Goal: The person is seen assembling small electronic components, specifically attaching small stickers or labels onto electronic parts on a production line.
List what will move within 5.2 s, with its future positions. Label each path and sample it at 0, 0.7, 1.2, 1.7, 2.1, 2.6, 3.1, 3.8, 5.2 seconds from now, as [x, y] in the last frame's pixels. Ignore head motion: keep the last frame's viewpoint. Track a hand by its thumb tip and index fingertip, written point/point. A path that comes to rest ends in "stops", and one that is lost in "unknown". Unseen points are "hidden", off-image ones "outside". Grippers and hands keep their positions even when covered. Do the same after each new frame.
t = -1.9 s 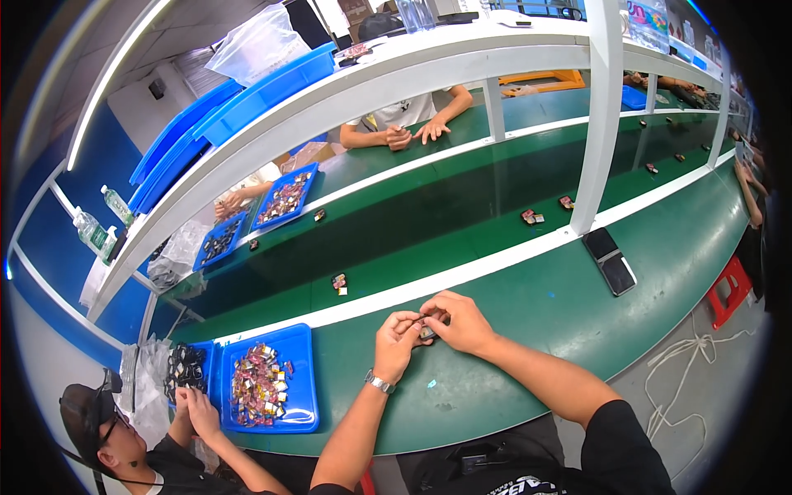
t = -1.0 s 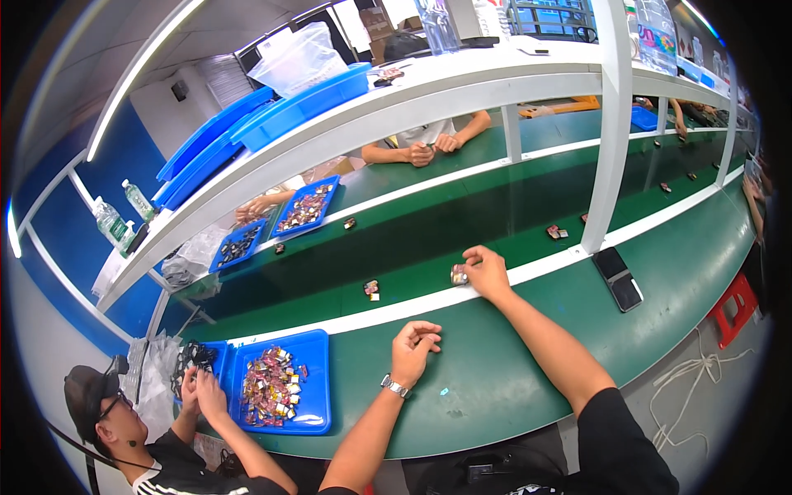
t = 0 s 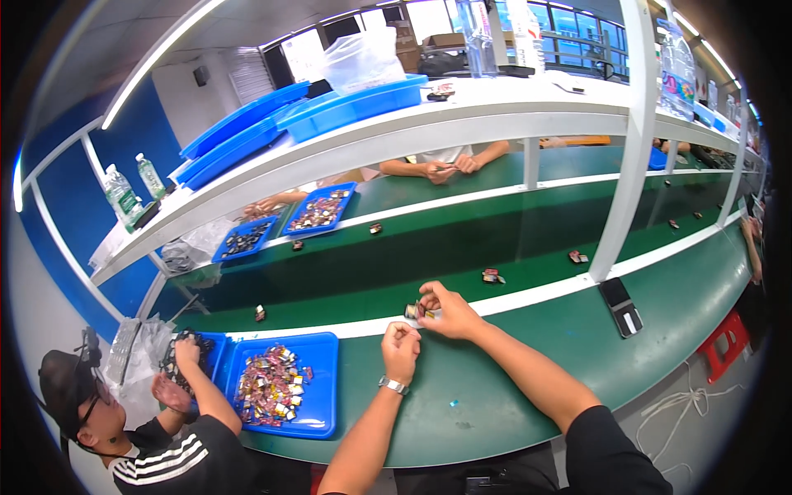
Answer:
small black electronic module with wires: [416, 311] [480, 354] [469, 354] [464, 342] [464, 342] [467, 339] [473, 340] stops
left hand: [413, 331]/[410, 331] [449, 357]/[446, 355] [451, 357]/[456, 352] [442, 347]/[447, 334] [446, 352]/[450, 334] [451, 358]/[454, 336] [450, 356]/[455, 339] [447, 350]/[452, 337] [443, 347]/[448, 334]
right hand: [421, 322]/[423, 294] [485, 368]/[467, 346] [469, 370]/[454, 347] [462, 361]/[463, 349] [463, 355]/[461, 349] [462, 355]/[461, 351] [461, 362]/[461, 358] [457, 356]/[453, 350] [459, 350]/[459, 344]

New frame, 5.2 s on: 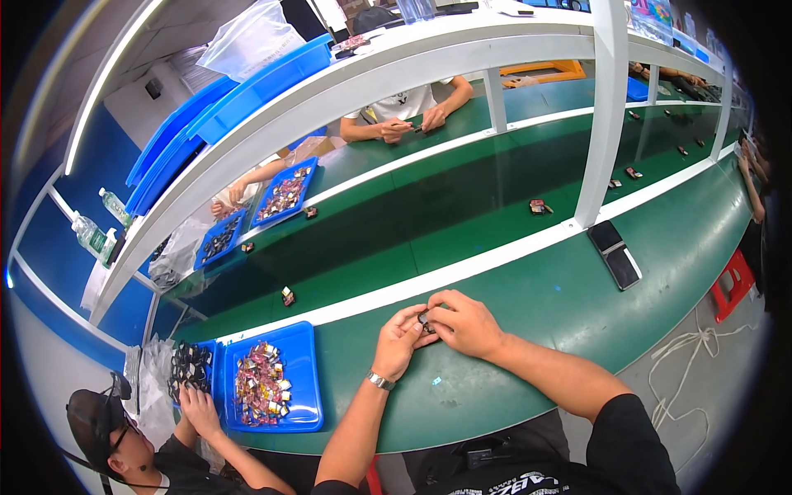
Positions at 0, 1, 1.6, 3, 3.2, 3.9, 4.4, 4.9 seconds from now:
small black electronic module with wires: [426, 323] [427, 334] [439, 334] [482, 241] [497, 236] stops
small black electronic module with wires: [287, 296] [287, 296] [287, 296] [287, 296] [287, 296] [287, 296] [336, 277] [345, 273]
left hand: [420, 322]/[425, 306] [422, 318]/[425, 310] [426, 325]/[427, 309] [256, 312]/[253, 314] [250, 311]/[247, 313] [226, 321]/[230, 324] [344, 285]/[340, 281] [355, 277]/[339, 279]
right hand: [436, 325]/[434, 318] [431, 323]/[427, 317] [435, 321]/[433, 316] [453, 249]/[458, 221] [451, 242]/[459, 215] [449, 299]/[446, 283] stops

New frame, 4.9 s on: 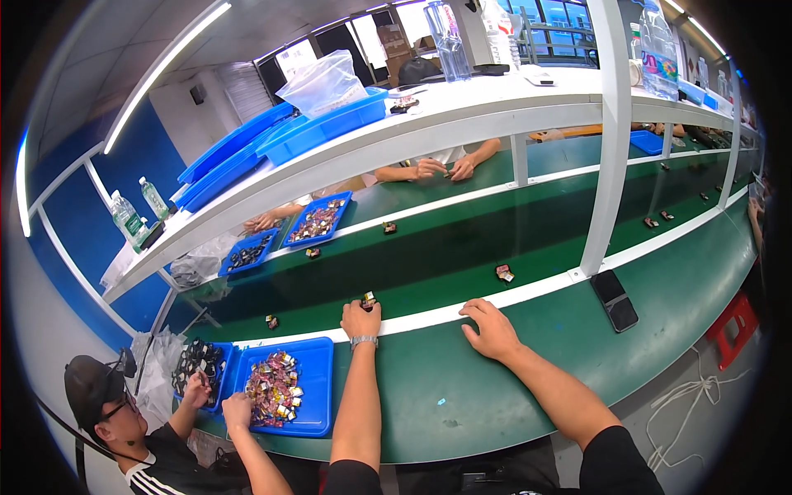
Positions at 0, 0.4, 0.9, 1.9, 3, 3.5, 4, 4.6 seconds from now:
small black electronic module with wires: [368, 301] [432, 342] [449, 341] [442, 342] stops
left hand: [377, 305]/[362, 305] [438, 352]/[439, 330] [438, 339]/[448, 327] [434, 335]/[445, 327] [441, 350]/[446, 331] [438, 347]/[446, 332] stops
right hand: [466, 328]/[463, 314] [451, 339]/[452, 325] [449, 344]/[452, 334] [453, 347]/[448, 341] [449, 353]/[451, 350] [448, 352]/[447, 346] [447, 353]/[443, 344] [444, 353]/[440, 343]

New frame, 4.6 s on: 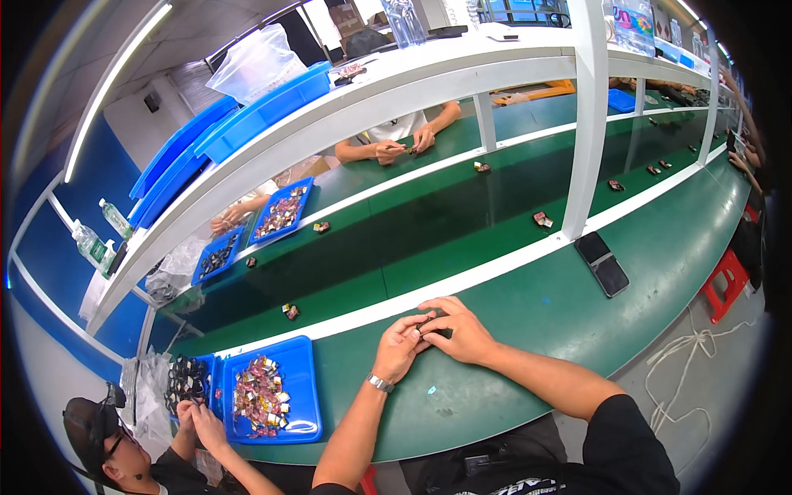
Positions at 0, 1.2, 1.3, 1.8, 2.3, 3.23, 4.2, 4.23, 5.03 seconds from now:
right hand: [428, 339]/[422, 329] [431, 337]/[421, 328] [429, 338]/[420, 330] [430, 335]/[424, 331] [431, 335]/[423, 326] [431, 330]/[428, 323] [429, 323]/[430, 315] stops

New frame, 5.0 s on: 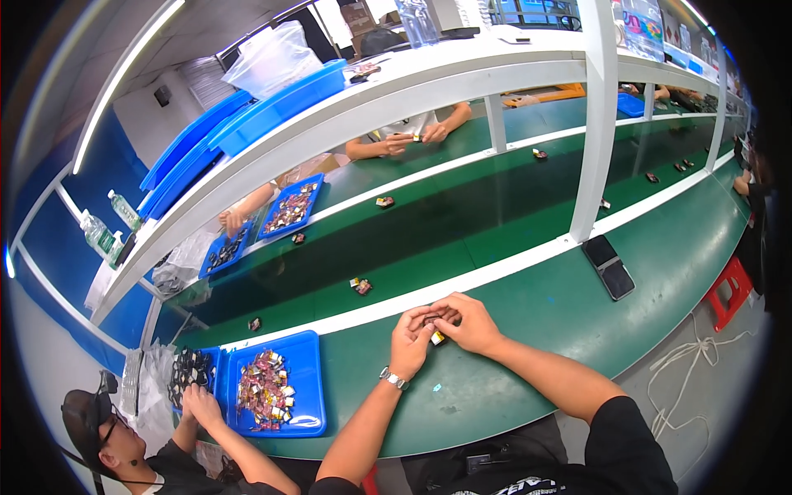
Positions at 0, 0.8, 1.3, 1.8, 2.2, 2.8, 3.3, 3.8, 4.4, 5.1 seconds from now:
small black electronic module with wires: [437, 332] [532, 229] stops
small black electronic module with wires: [361, 286] [361, 286] [418, 309] [427, 330] [429, 329] [432, 332] [432, 338] [432, 339] [428, 328] [430, 324]
left hand: [431, 325]/[429, 310] [388, 307]/[389, 307] [388, 305]/[394, 308] [420, 322]/[430, 311] [428, 327]/[431, 312] [430, 335]/[435, 315] [425, 330]/[428, 320] [428, 331]/[430, 326] [423, 328]/[429, 314] [423, 327]/[426, 315]
right hand: [438, 321]/[434, 310] [378, 293]/[388, 269] [431, 312]/[428, 283] [444, 334]/[427, 312] [444, 333]/[439, 329] [441, 336]/[441, 332] [440, 334]/[435, 329] [437, 337]/[434, 331] [433, 333]/[429, 327] [432, 336]/[425, 327]

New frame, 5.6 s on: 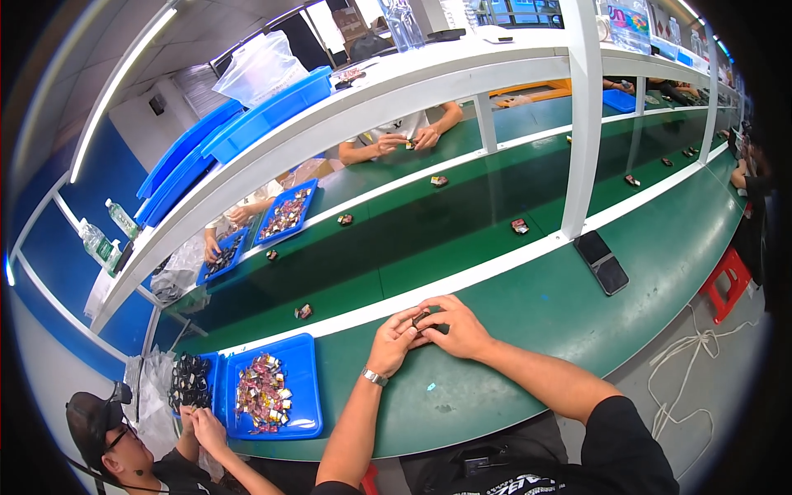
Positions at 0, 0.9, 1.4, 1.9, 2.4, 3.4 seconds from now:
small black electronic module with wires: [421, 322] [418, 326] [418, 322] [418, 322] [425, 331] [432, 295]
right hand: [427, 331]/[420, 325] [425, 327]/[423, 322] [427, 321]/[427, 317] [425, 325]/[424, 320] [425, 323]/[426, 314] [432, 286]/[437, 278]

